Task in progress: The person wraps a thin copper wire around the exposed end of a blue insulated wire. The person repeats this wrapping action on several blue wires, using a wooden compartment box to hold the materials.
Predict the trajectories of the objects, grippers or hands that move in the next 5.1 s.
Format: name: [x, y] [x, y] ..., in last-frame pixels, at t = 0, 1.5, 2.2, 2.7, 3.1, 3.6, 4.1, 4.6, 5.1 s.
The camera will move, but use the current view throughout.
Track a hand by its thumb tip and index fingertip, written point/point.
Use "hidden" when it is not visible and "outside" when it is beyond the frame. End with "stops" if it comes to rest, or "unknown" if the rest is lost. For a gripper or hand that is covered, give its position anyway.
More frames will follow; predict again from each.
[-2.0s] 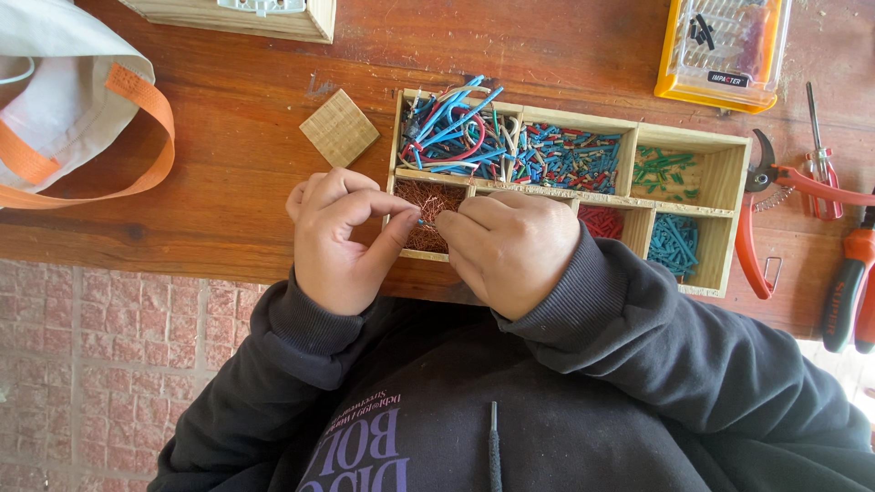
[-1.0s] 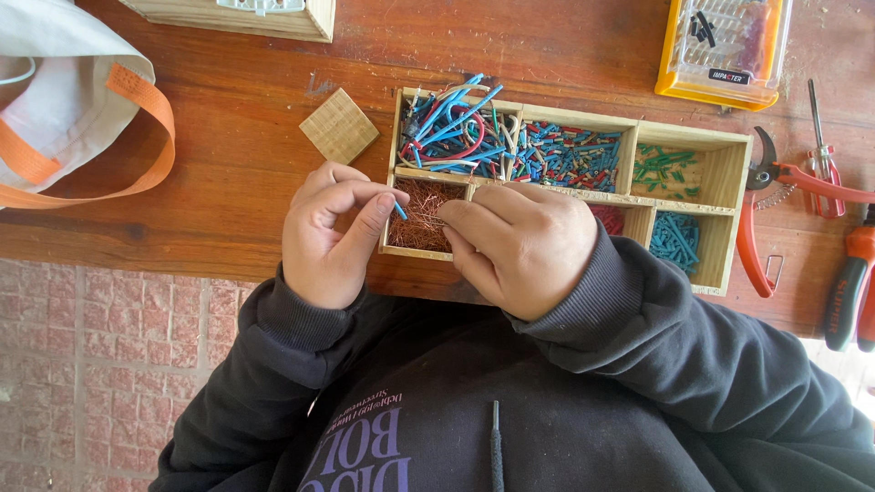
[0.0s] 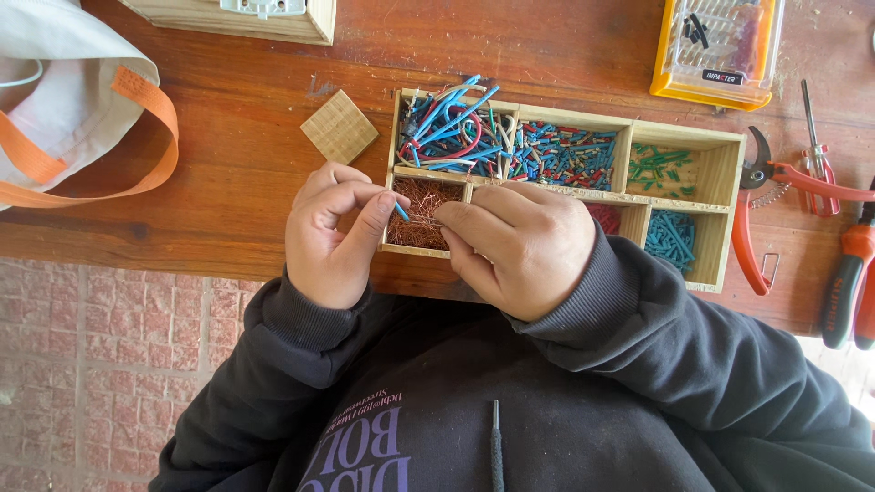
metal tweezers: [437, 223] [696, 273] [667, 178] [583, 152] [581, 149] [633, 180] [714, 235] [699, 219] [605, 159]
small blue wire piece: hidden hidden hidden hidden hidden [599, 199] [668, 230] hidden hidden
left hand: [392, 195]/[406, 205] [598, 288]/[591, 280] [384, 141]/[400, 150] [381, 127]/[400, 148] [367, 124]/[389, 142] [371, 121]/[391, 135] [395, 155]/[411, 164] stops
right hand: [446, 231]/[440, 220] [697, 283]/[701, 272] [679, 170]/[670, 165] [610, 134]/[590, 148] [603, 129]/[584, 146] [647, 162]/[640, 160] [725, 233]/[722, 226] [722, 208]/[710, 212] [619, 155]/[612, 150]

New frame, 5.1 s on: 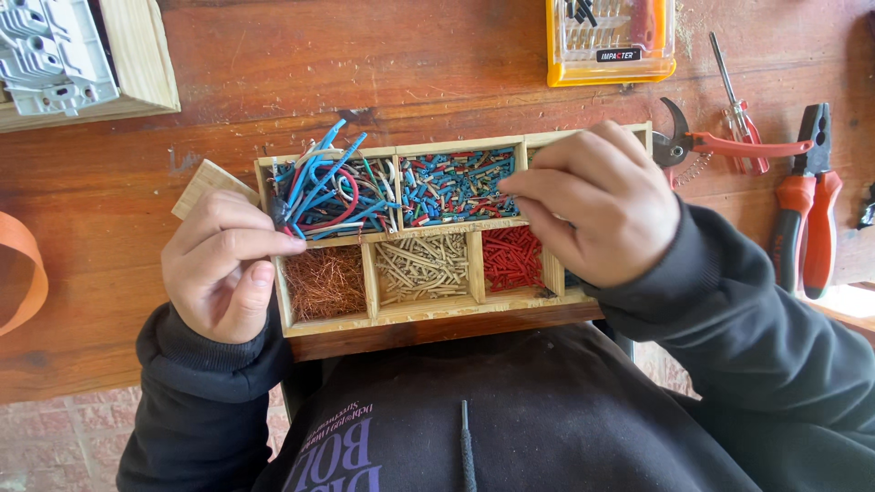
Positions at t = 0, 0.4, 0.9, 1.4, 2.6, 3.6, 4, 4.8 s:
metal tweezers: [500, 194] [468, 184] [482, 178] [612, 222] hidden hidden [332, 326] [357, 317]
short blue insulated wire: hidden hidden hidden hidden hidden [339, 304] [309, 296] [341, 311]
left hand: [263, 262]/[300, 245] [245, 249]/[285, 241] [247, 252]/[287, 243] [242, 248]/[280, 240] [223, 247]/[264, 237] [305, 298]/[337, 262] [312, 304]/[308, 301] [332, 289]/[337, 306]
right hand: [514, 187]/[506, 182] [479, 175]/[477, 175] [492, 167]/[489, 173] [624, 211]/[625, 211] [538, 140]/[527, 160] [420, 324]/[386, 318] [393, 336]/[341, 335] [384, 309]/[369, 298]

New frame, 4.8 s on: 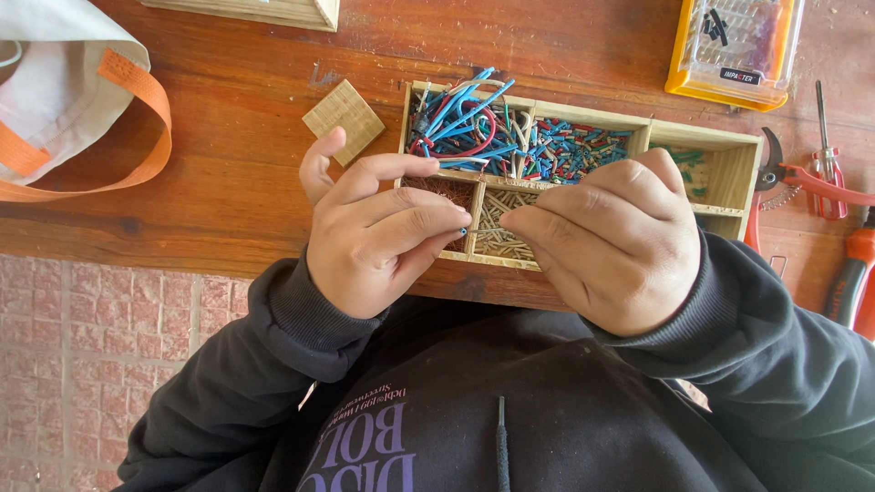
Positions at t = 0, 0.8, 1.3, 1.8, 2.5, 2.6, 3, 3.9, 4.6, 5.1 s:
metal tweezers: [492, 228] [487, 225] [474, 225] [478, 228] [483, 233] [485, 230] [490, 215] [452, 220] [465, 223] [454, 210]
short blue insulated wire: [462, 230] [463, 223] [458, 225] [452, 216] [463, 229] [464, 225] [412, 205] [411, 208] [401, 192] [418, 203]
left hand: [458, 208]/[462, 222] [459, 208]/[459, 219] [445, 207]/[455, 220] [445, 199]/[444, 214] [436, 202]/[450, 227] [436, 199]/[452, 225] [417, 199]/[409, 197] [418, 200]/[405, 199] [404, 185]/[391, 183] [429, 198]/[406, 203]
right hand: [524, 224]/[506, 214] [529, 218]/[505, 214] [504, 215]/[488, 212] [478, 211]/[480, 209] [525, 226]/[499, 221] [527, 228]/[504, 220] [496, 212]/[486, 196] [457, 212]/[474, 221] [465, 224]/[476, 212] [454, 204]/[475, 211]

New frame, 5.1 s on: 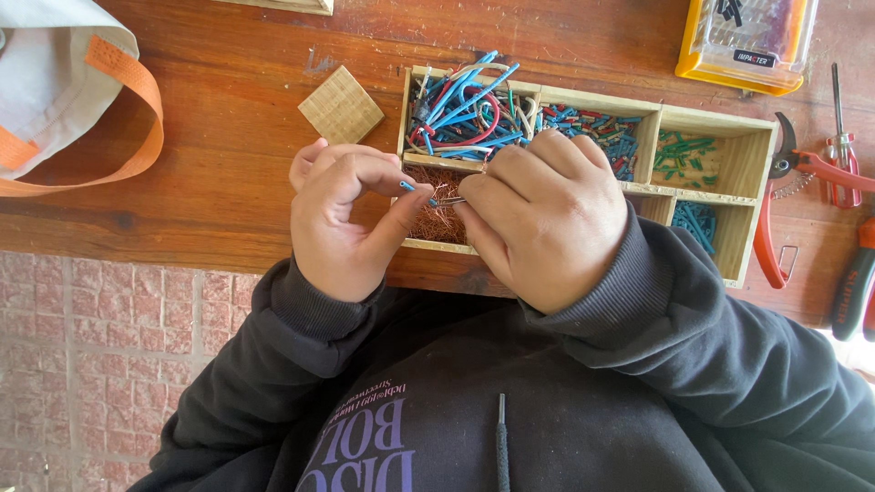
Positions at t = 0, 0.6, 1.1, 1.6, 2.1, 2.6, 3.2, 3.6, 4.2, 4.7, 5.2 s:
metal tweezers: [455, 201] [457, 200] [451, 205] [452, 219] [456, 201] [455, 202] [454, 211] [456, 218] [463, 220] [472, 196] [487, 218]
short blue insulated wire: [418, 194] [417, 193] [422, 194] [396, 177] [416, 188] [418, 188] [423, 191] [417, 189] [392, 168] [415, 193] [450, 215]
left hand: [429, 188]/[405, 194] [428, 187]/[404, 195] [431, 187]/[409, 194] [404, 171]/[377, 166] [428, 180]/[409, 184] [427, 181]/[406, 185] [432, 184]/[416, 188] [409, 174]/[405, 172] [377, 155]/[388, 154] [423, 187]/[405, 183] [450, 199]/[445, 209]
right hand: [455, 195]/[477, 202] [454, 194]/[479, 201] [454, 197]/[475, 208] [457, 211]/[481, 215] [453, 199]/[480, 204] [453, 198]/[478, 205] [457, 204]/[486, 217] [460, 212]/[489, 222] [463, 221]/[493, 224] [487, 188]/[492, 192] [498, 212]/[505, 210]

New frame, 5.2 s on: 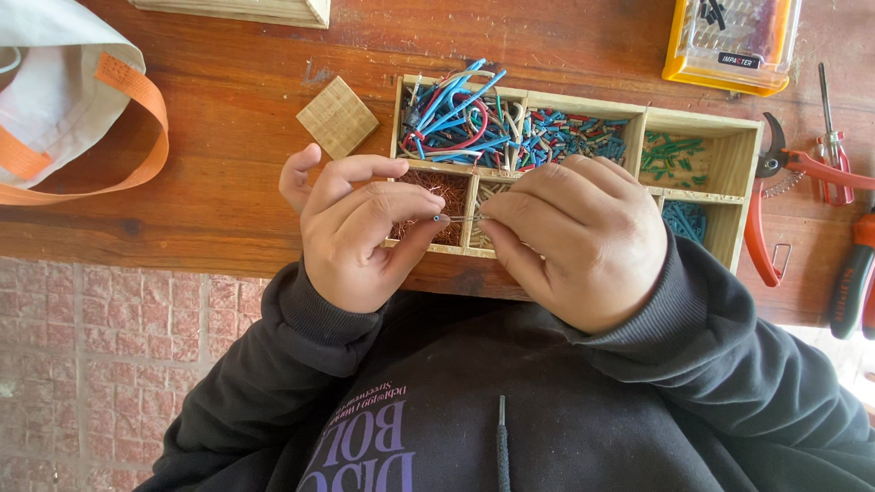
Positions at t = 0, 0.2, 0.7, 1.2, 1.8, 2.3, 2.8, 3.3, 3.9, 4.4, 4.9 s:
metal tweezers: [472, 219] [495, 213] [612, 216] [715, 254] [706, 235] [748, 199] [635, 149] [617, 141] [742, 239] [682, 176] [623, 139]
short blue insulated wire: [437, 217] [430, 210] [573, 211] hidden hidden hidden hidden hidden hidden hidden hidden
left hand: [437, 201]/[433, 211] [437, 207]/[431, 206] [489, 248]/[483, 209] [320, 155]/[325, 153] [325, 135]/[336, 129] [329, 75]/[338, 79] [364, 95]/[383, 94] [367, 97]/[386, 95] [352, 103]/[368, 102] [356, 100]/[373, 105] [359, 98]/[379, 108]
right hand: [481, 213]/[489, 211] [504, 211]/[505, 208] [621, 211]/[623, 215] [722, 256]/[722, 249] [717, 235]/[709, 234] [743, 203]/[758, 204] [644, 147]/[639, 142] [621, 136]/[623, 133] [752, 237]/[756, 232] [695, 170]/[690, 167] [633, 131]/[628, 135]

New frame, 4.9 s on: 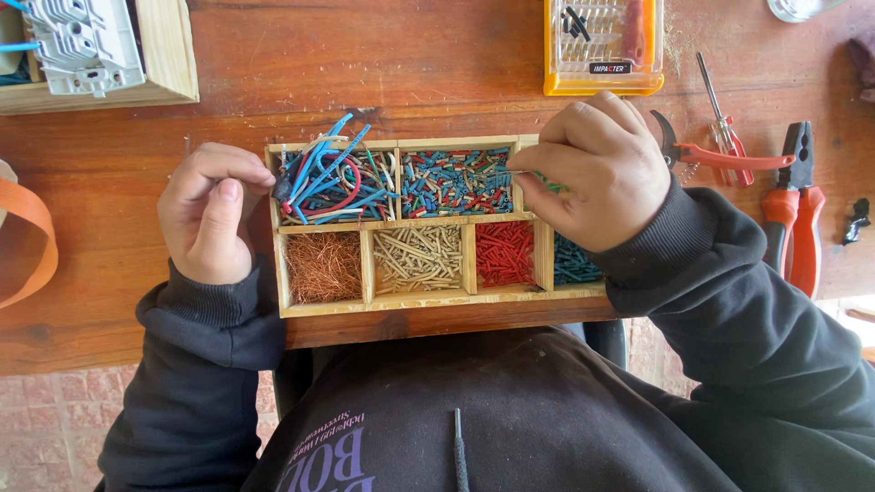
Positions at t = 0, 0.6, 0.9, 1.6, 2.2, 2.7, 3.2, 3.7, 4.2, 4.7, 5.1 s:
metal tweezers: [511, 171] [533, 181] [659, 259] [527, 175] [510, 168] [531, 180] [387, 283] [376, 278] [366, 269] [381, 282] [364, 286]
small white wire piece: hidden hidden hidden hidden hidden hidden [343, 316] [332, 305] [315, 306] [295, 307] [292, 311]
left hand: [232, 180]/[264, 180] [232, 182]/[264, 182] [231, 183]/[260, 183] [228, 190]/[258, 189] [234, 189]/[264, 191] [231, 190]/[258, 191] [320, 340]/[311, 318] [315, 317]/[299, 315] [293, 262]/[303, 282] [286, 305]/[292, 307] [280, 310]/[305, 306]
right hand: [519, 162]/[516, 166] [539, 173]/[540, 173] [672, 241]/[672, 242] [536, 167]/[534, 168] [515, 159]/[522, 167] [541, 168]/[543, 167] [407, 268]/[395, 264] [396, 260]/[385, 259] [385, 254]/[376, 252] [389, 285]/[388, 272] [390, 285]/[366, 273]

